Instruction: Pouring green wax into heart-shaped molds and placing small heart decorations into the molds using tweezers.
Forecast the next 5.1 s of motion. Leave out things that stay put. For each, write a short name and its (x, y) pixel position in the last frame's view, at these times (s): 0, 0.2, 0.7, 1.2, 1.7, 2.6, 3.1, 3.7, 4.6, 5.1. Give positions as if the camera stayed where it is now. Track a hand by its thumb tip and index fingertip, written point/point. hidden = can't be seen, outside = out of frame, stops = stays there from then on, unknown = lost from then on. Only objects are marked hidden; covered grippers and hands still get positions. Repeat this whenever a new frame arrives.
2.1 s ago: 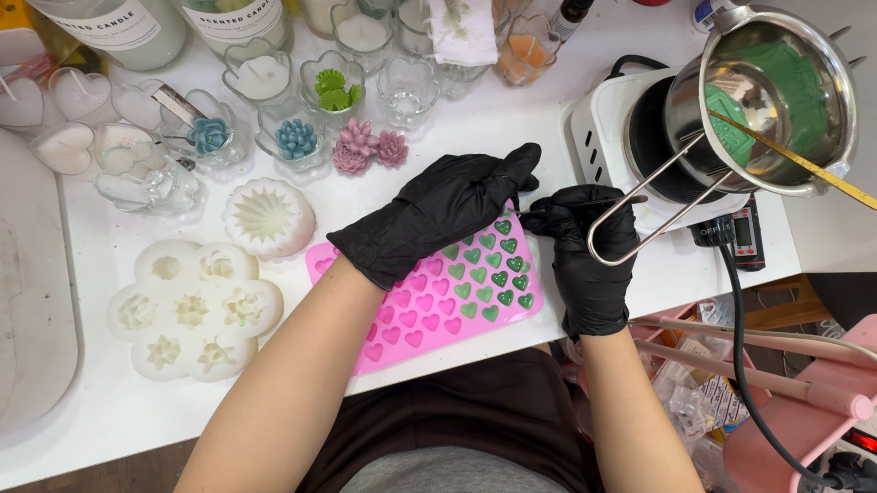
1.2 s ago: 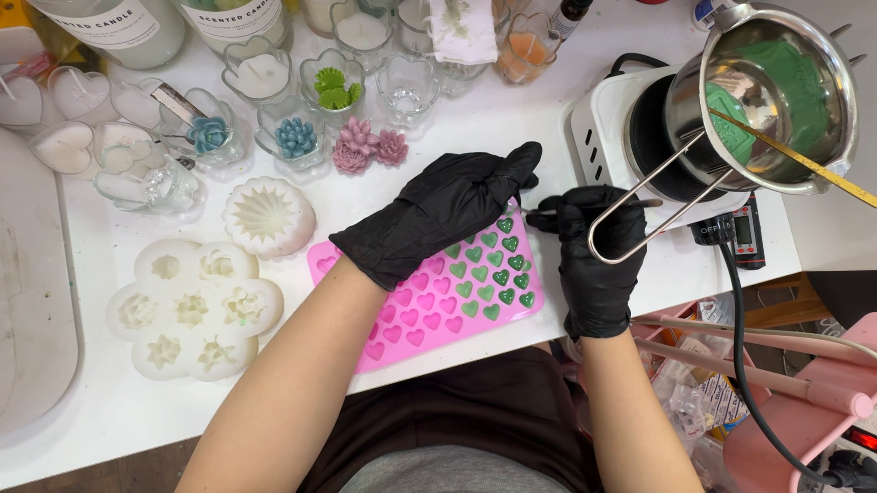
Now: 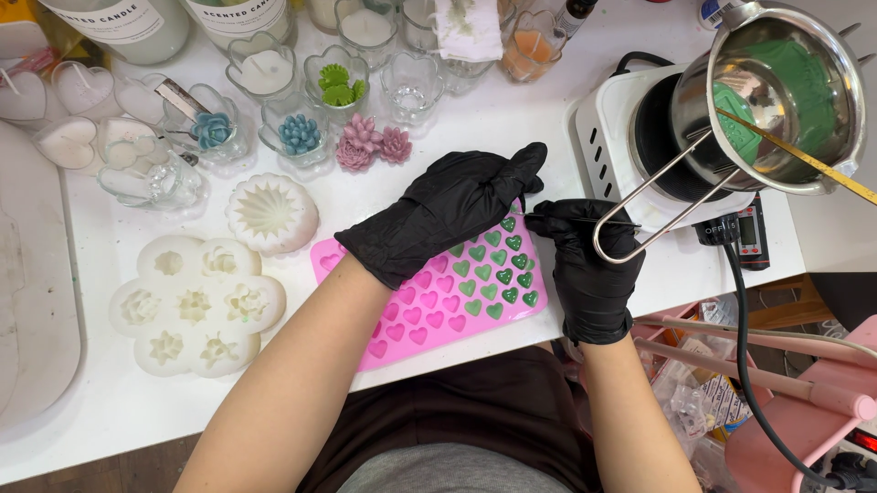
curved metal tweezers: (581, 220) (582, 219) (582, 213) (580, 229) (594, 217) (592, 297) (585, 293) (586, 293) (591, 287) (595, 288)
left hand: (540, 160)/(530, 190) (540, 161)/(529, 190) (541, 161)/(529, 190) (538, 162)/(530, 189) (530, 158)/(535, 175) (515, 334)/(508, 284) (503, 323)/(499, 280) stops
right hand: (560, 221)/(558, 214) (557, 221)/(560, 213) (560, 218)/(569, 204) (552, 220)/(552, 211) (568, 222)/(586, 210) (569, 288)/(584, 278) (576, 287)/(573, 270) (568, 286)/(569, 272) (569, 278)/(579, 270) (575, 279)/(587, 269)

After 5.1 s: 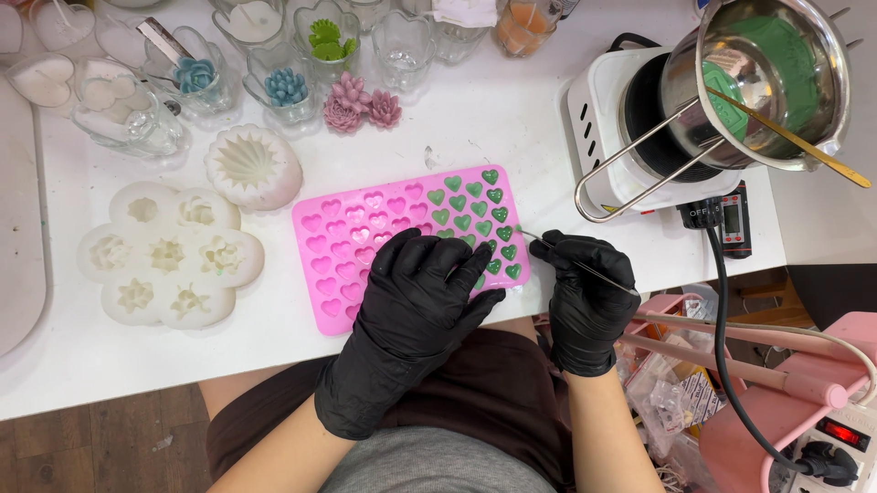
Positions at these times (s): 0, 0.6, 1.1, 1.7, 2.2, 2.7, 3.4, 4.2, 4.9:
curved metal tweezers: (580, 264) (579, 245) (589, 241) (592, 242) (604, 235) (651, 287) (561, 328) (565, 320) (570, 312)
left hand: (490, 293)/(486, 250) (489, 295)/(483, 249) (490, 296)/(482, 250) (490, 295)/(484, 249) (493, 294)/(484, 248) (352, 285)/(348, 267) (309, 266)/(309, 253) (316, 263)/(313, 254) (320, 263)/(317, 254)
right hand: (560, 256)/(572, 245) (552, 247)/(565, 235) (564, 240)/(576, 228) (565, 239)/(577, 227) (586, 225)/(597, 218) (653, 282)/(669, 267) (552, 332)/(556, 318) (554, 311)/(572, 312) (558, 303)/(578, 306)

